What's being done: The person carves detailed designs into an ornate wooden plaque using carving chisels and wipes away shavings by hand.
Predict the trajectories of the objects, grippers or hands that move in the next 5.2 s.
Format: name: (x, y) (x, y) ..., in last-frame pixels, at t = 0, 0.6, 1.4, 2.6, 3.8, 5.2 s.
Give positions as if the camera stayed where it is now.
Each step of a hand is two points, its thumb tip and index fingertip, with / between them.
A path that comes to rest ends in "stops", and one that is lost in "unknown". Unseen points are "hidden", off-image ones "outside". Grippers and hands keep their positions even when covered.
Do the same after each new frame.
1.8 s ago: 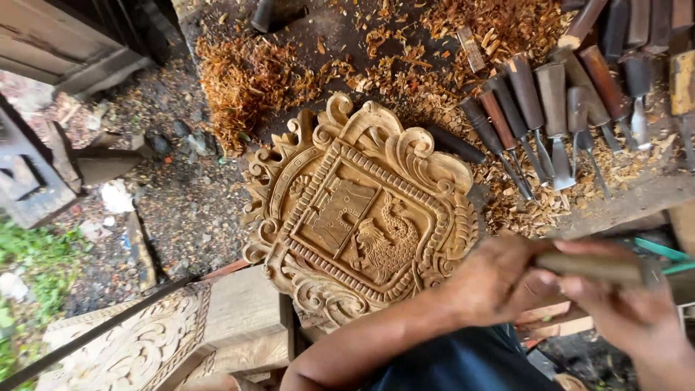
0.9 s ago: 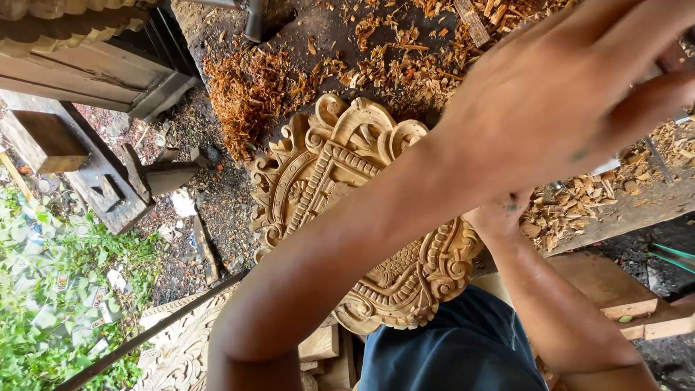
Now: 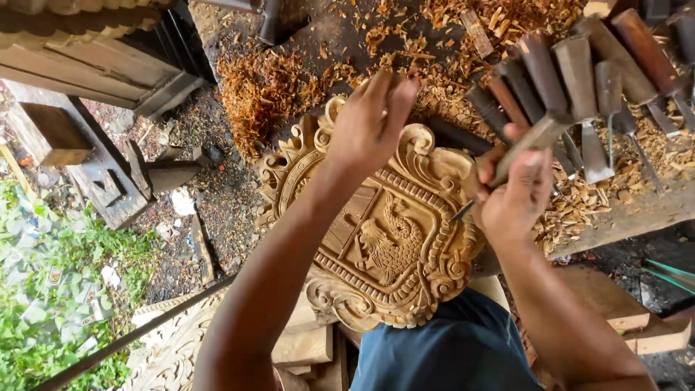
chisel with light olive-brown wooden handle: (519, 157) (453, 167) (548, 263) (559, 265) (540, 256) (525, 252)
left hand: (409, 87)/(411, 88) (376, 150)/(366, 133) (445, 218)/(431, 163) (371, 157)/(348, 122) (370, 159)/(347, 122) (374, 156)/(352, 120)
right hand: (533, 152)/(510, 129) (455, 174)/(437, 161) (517, 261)/(514, 250) (533, 240)/(530, 232) (536, 268)/(523, 251) (518, 260)/(510, 252)

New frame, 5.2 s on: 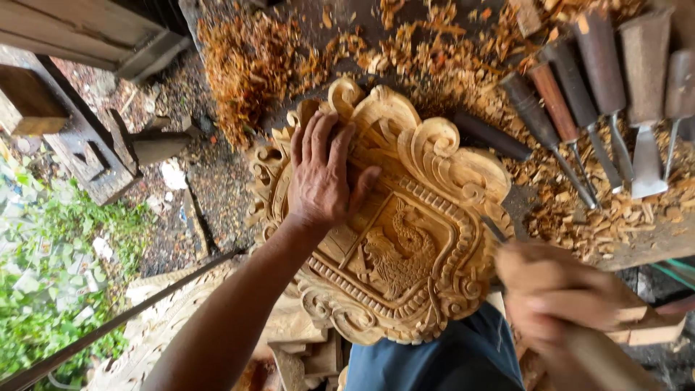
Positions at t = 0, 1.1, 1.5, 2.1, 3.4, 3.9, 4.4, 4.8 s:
chisel with light olive-brown wooden handle: (559, 315) (581, 354) (538, 322) (551, 309) (563, 279) (562, 289) (543, 312) (431, 187)
left hand: (374, 162)/(348, 114) (540, 346)/(575, 334) (519, 349)/(554, 310) (549, 341)/(557, 289) (567, 307)/(560, 258) (563, 319)/(554, 273) (544, 343)/(547, 286) (442, 222)/(451, 206)
right hand: (549, 325)/(540, 311) (629, 372)/(614, 342) (567, 352)/(558, 314) (590, 329)/(577, 297) (681, 339)/(658, 315) (660, 340)/(635, 307) (621, 346)/(614, 313) outside/(688, 247)

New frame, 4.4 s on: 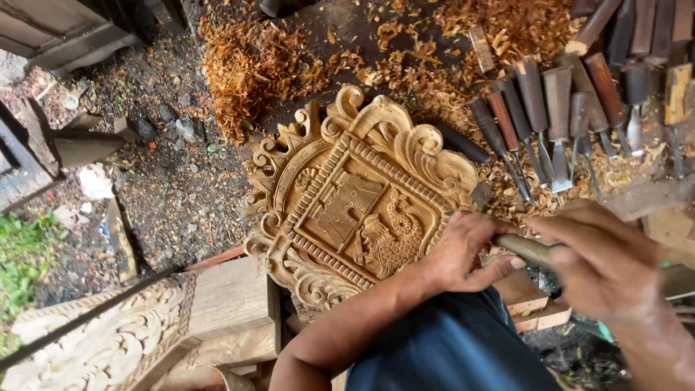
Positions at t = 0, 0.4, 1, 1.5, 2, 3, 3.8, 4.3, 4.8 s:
chisel with light olive-brown wooden handle: (513, 242) (423, 169) (433, 148) (447, 140) (460, 148) (461, 145) (523, 216) (531, 243) (529, 235)
left hand: (515, 267)/(510, 232) (432, 196)/(438, 183) (440, 185)/(438, 155) (447, 179)/(438, 159) (453, 188)/(446, 168) (448, 183)/(441, 162) (489, 213)/(500, 203) (549, 273)/(533, 200) (545, 265)/(521, 196)
right hand: (563, 245)/(558, 222) (591, 208)/(585, 201) (543, 169)/(530, 151) (435, 11)/(408, 7) (435, 104)/(420, 120) (490, 82)/(432, 76) (566, 184)/(529, 203) (549, 258)/(526, 241) (546, 245)/(527, 233)

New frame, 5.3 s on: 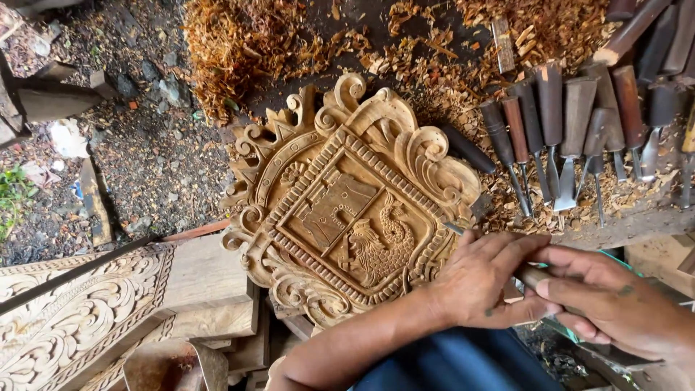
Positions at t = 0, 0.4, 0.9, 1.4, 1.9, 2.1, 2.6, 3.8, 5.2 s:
chisel with light olive-brown wooden handle: (528, 274) (516, 274) (540, 280) (542, 256) (530, 272) (526, 278) (515, 294) (611, 148) (641, 128)
narrow chisel with black handle: (533, 141) (533, 141) (533, 141) (533, 141) (533, 141) (533, 141) (533, 141) (533, 141) (460, 233)
left hand: (546, 313)/(537, 236) (530, 311)/(525, 233) (527, 303)/(556, 249) (543, 290)/(553, 228) (554, 304)/(565, 238) (553, 324)/(556, 255) (540, 344)/(544, 268) (530, 177)/(518, 196) (489, 233)/(486, 227)
right hand: (545, 288)/(525, 267) (533, 287)/(516, 263) (534, 293)/(532, 265) (550, 277)/(543, 259) (549, 280)/(543, 269) (529, 303)/(515, 280) (519, 305)/(509, 290) (584, 174)/(591, 170) (607, 179)/(606, 172)

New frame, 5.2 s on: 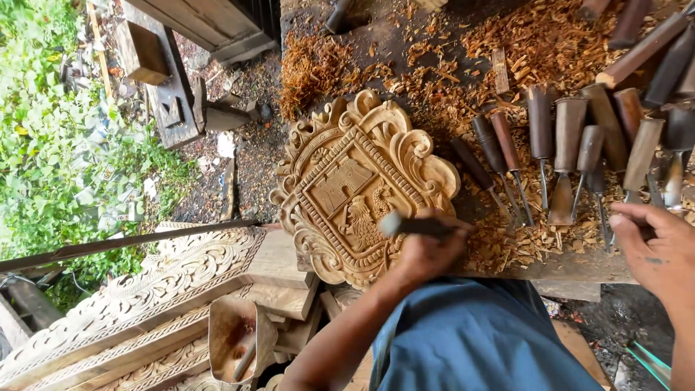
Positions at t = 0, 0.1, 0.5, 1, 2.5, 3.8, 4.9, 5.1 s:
narrow chisel with black handle: (432, 227) (391, 223) (386, 207) hidden hidden hidden hidden hidden
left hand: (462, 235)/(461, 229) (428, 220)/(428, 217) (416, 211)/(411, 206) (427, 231)/(422, 222) (443, 223)/(439, 206) (406, 226)/(408, 212) (384, 240)/(384, 226) (398, 231)/(397, 218)
right hand: (613, 215)/(617, 210) (593, 210)/(598, 197) (428, 189)/(419, 174) (338, 268)/(321, 252) (324, 252)/(295, 226) (278, 250)/(275, 235) (280, 267)/(231, 265) (316, 254)/(262, 245)

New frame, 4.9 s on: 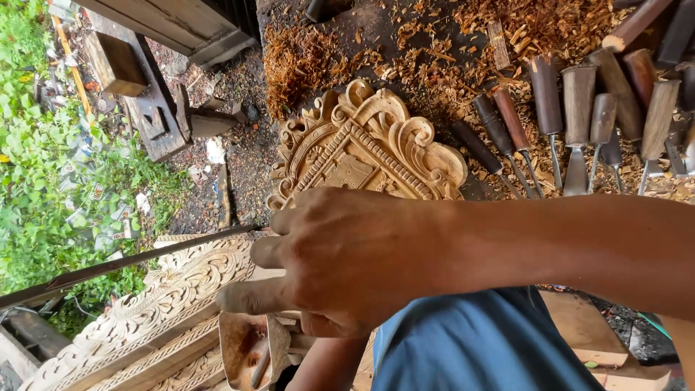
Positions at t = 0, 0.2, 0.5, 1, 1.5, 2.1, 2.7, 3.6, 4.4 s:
left hand: (394, 242)/(392, 227) (407, 231)/(404, 217) (411, 213)/(407, 199) (400, 230)/(394, 217) (404, 225)/(398, 212) (386, 248)/(379, 235) (382, 247)/(373, 236) (398, 244)/(386, 232) (408, 233)/(397, 221)
right hand: (299, 298)/(245, 303) (334, 274)/(275, 273) (334, 245)/(267, 245) (313, 265)/(249, 270) (350, 274)/(278, 271) (288, 300)/(221, 308) (275, 309)/(204, 309) (296, 289)/(223, 295) (347, 276)/(272, 277)

